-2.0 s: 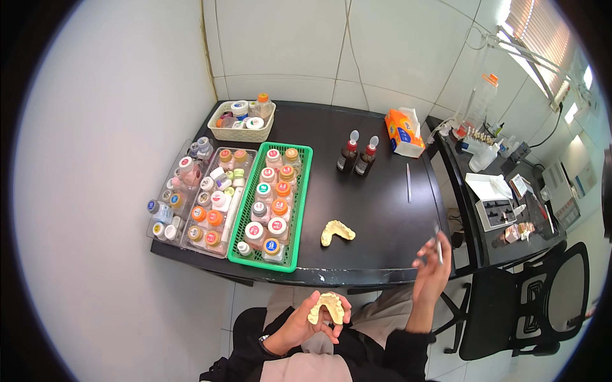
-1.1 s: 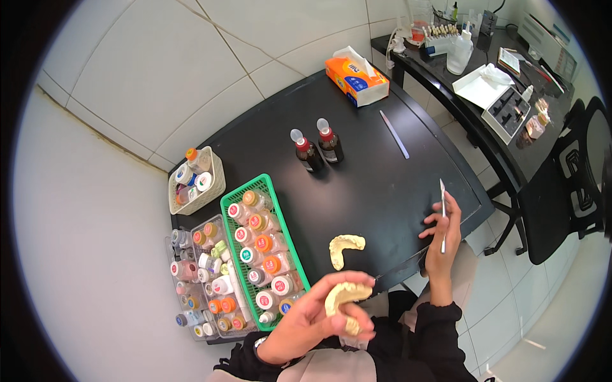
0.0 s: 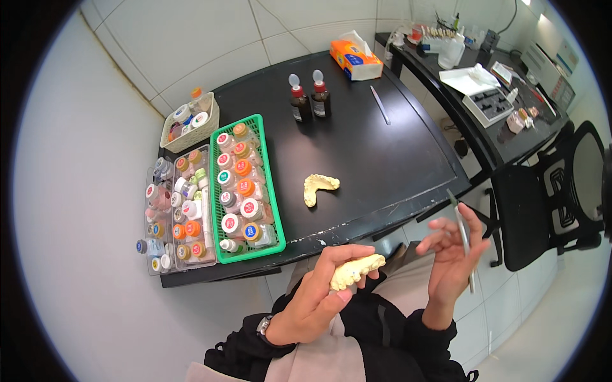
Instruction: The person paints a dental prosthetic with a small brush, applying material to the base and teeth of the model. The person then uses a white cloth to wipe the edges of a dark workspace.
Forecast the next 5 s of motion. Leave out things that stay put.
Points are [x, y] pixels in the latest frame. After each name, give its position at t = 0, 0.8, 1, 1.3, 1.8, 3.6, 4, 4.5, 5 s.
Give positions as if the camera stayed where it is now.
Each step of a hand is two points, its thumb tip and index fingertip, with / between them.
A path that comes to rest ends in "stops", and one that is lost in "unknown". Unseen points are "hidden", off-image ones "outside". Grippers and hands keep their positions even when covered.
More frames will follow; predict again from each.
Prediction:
yellow plaster dental model: [356, 271] [373, 280] [376, 268] [368, 303] [402, 284] [526, 164] [578, 144] hidden hidden
yellow plaster dental arch: [317, 184] [317, 184] [317, 184] [317, 184] [314, 183] [538, 121] [539, 114] stops
metal craft knife: [465, 241] [426, 313] [440, 298] [428, 252] [336, 194] [536, 136] [543, 138] [597, 180] [604, 194]
left hand: [350, 291]/[365, 245] [374, 296]/[383, 260] [371, 272]/[383, 261] [365, 304]/[379, 300] [398, 284]/[410, 273] [528, 155]/[524, 170] [578, 130]/[573, 147] unknown
right hand: [493, 246]/[453, 209] [413, 306]/[422, 292] [442, 286]/[435, 274] [412, 220]/[408, 197] [328, 194]/[330, 171] [536, 130]/[540, 128] [544, 130]/[548, 131] [594, 162]/[592, 165] unknown

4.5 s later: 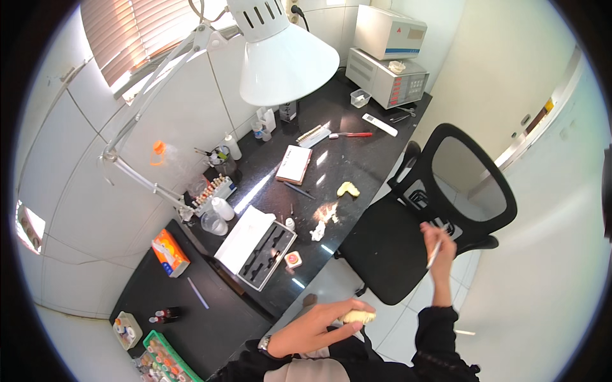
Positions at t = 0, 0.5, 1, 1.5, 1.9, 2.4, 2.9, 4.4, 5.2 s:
yellow plaster dental model: [358, 317] [377, 271] [369, 280] [323, 283] [330, 238] [383, 221] [370, 213] [376, 219] [364, 203]
metal craft knife: [435, 251] [495, 176] [504, 204] [510, 249] [516, 263] [515, 295] [451, 187] [370, 167] [377, 168]
black mesh office chair: [430, 218] [430, 218] [430, 225] [441, 248] [448, 252] [456, 264] [428, 214] hidden hidden
left hand: [361, 326]/[370, 311] [386, 280]/[388, 263] [373, 290]/[379, 266] [322, 290]/[330, 271] [335, 246]/[339, 226] [385, 228]/[383, 212] [377, 217]/[374, 207] [384, 219]/[367, 215] [375, 205]/[355, 195]
right hand: [428, 232]/[426, 232] [489, 172]/[502, 171] [501, 192]/[510, 194] [511, 237]/[520, 243] [515, 256]/[522, 261] [516, 281]/[520, 290] [453, 169]/[451, 160] [358, 163]/[355, 152] [362, 164]/[358, 158]

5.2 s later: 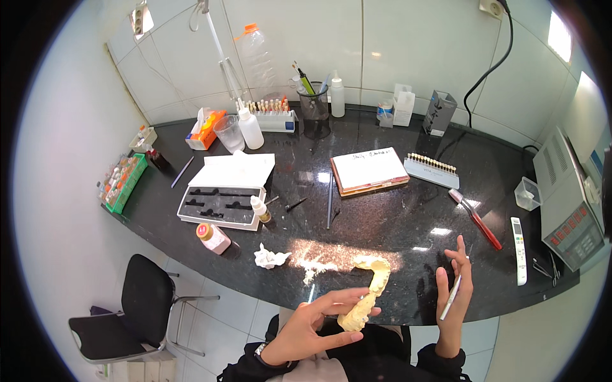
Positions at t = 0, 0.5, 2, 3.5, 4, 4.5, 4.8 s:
yellow plaster dental model: [358, 313] [358, 306] [374, 320] [366, 281] [372, 283] [380, 289] [381, 291]
metal craft knife: [450, 297] [453, 299] [441, 300] [479, 290] [473, 293] [429, 310] [413, 318]
left hand: [363, 337]/[366, 290] [362, 327]/[363, 287] [370, 348]/[378, 309] [356, 290]/[367, 267] [374, 293]/[378, 265] [381, 306]/[388, 271] [381, 309]/[388, 272]
right hand: [443, 269]/[449, 254] [444, 269]/[448, 255] [428, 309]/[417, 284] [501, 293]/[485, 261] [480, 278]/[485, 268] [419, 301]/[420, 291] [396, 310]/[411, 300]

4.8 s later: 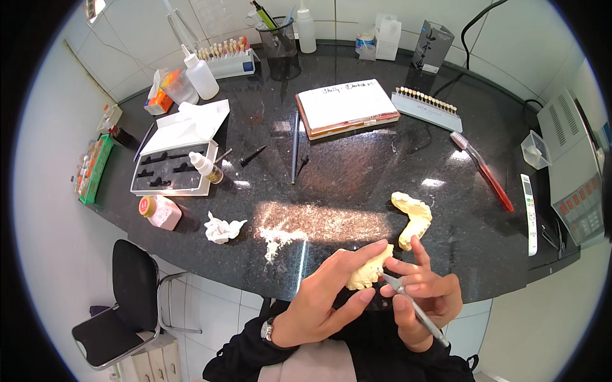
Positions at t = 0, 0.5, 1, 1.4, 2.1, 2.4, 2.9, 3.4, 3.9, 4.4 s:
yellow plaster dental model: [369, 269] [369, 270] [370, 267] [373, 267] [354, 309] [314, 340] [234, 309] [205, 287] [209, 271] [268, 296]
metal craft knife: [414, 308] [421, 309] [418, 304] [428, 305] [339, 162] [310, 156] [238, 151] [247, 85] [260, 67] [287, 126]
small white dropper bottle: [206, 167] [206, 167] [206, 167] [206, 167] [206, 167] [206, 167] [206, 167] [236, 83] [250, 76] [252, 76]
dark blue brush handle: [295, 148] [295, 148] [295, 148] [295, 148] [295, 148] [295, 148] [295, 148] [295, 148] [295, 148] [265, 136]
left hand: [371, 292]/[378, 242] [373, 294]/[377, 244] [371, 293]/[370, 238] [377, 297]/[372, 235] [356, 327]/[376, 269] [310, 357]/[343, 310] [239, 313]/[254, 300] [213, 295]/[214, 277] [223, 277]/[216, 260] [289, 309]/[285, 289]
right hand: [391, 296]/[411, 284] [399, 297]/[416, 285] [392, 296]/[410, 282] [409, 294]/[425, 278] [326, 167]/[313, 157] [307, 148]/[295, 145] [225, 174]/[218, 144] [238, 89]/[239, 78] [247, 76]/[260, 63] [283, 125]/[274, 122]

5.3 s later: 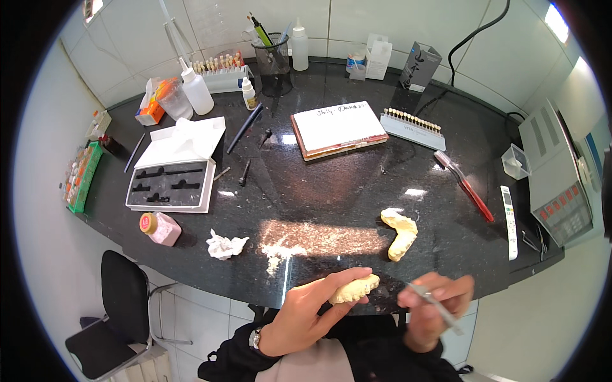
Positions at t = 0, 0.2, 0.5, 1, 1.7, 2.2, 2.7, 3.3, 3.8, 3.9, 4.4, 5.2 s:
yellow plaster dental model: [355, 288] [349, 289] [350, 289] [348, 291] [346, 286] [341, 280] [337, 274] [334, 272] [332, 271] stops
metal craft knife: [435, 306] [406, 314] [408, 318] [401, 326] [399, 313] [397, 309] [392, 301] [387, 293] [386, 302] [384, 300] [386, 293] [382, 301]
left hand: [351, 302]/[362, 266] [351, 300]/[357, 263] [356, 309]/[351, 266] [352, 314]/[348, 267] [350, 307]/[349, 265] [345, 297]/[339, 257] [339, 293]/[333, 254] [338, 289]/[330, 250] [338, 288]/[328, 249] [336, 287]/[327, 248] stops
right hand: [421, 310]/[434, 290] [381, 311]/[399, 298] [382, 313]/[388, 302] [371, 316]/[375, 310] [368, 307]/[375, 306] [365, 297]/[372, 296] [357, 295]/[364, 286] [358, 286]/[362, 282] [356, 289]/[361, 286] [354, 288]/[358, 285] [355, 283]/[358, 280] [352, 287]/[357, 285]

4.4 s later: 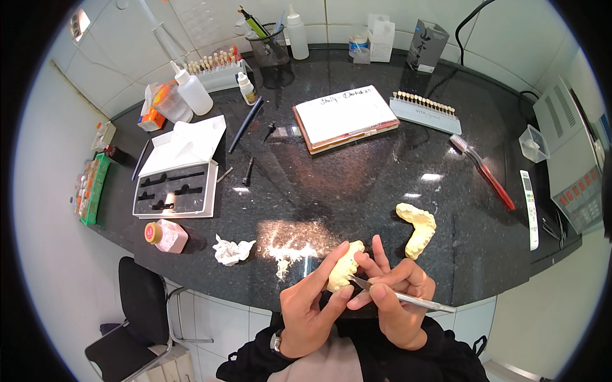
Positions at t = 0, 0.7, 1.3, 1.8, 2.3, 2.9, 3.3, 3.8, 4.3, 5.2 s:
metal craft knife: [404, 297] [400, 306] [398, 305] [399, 307] [405, 299] [402, 303] [402, 293] [405, 298] [398, 300] [405, 313]

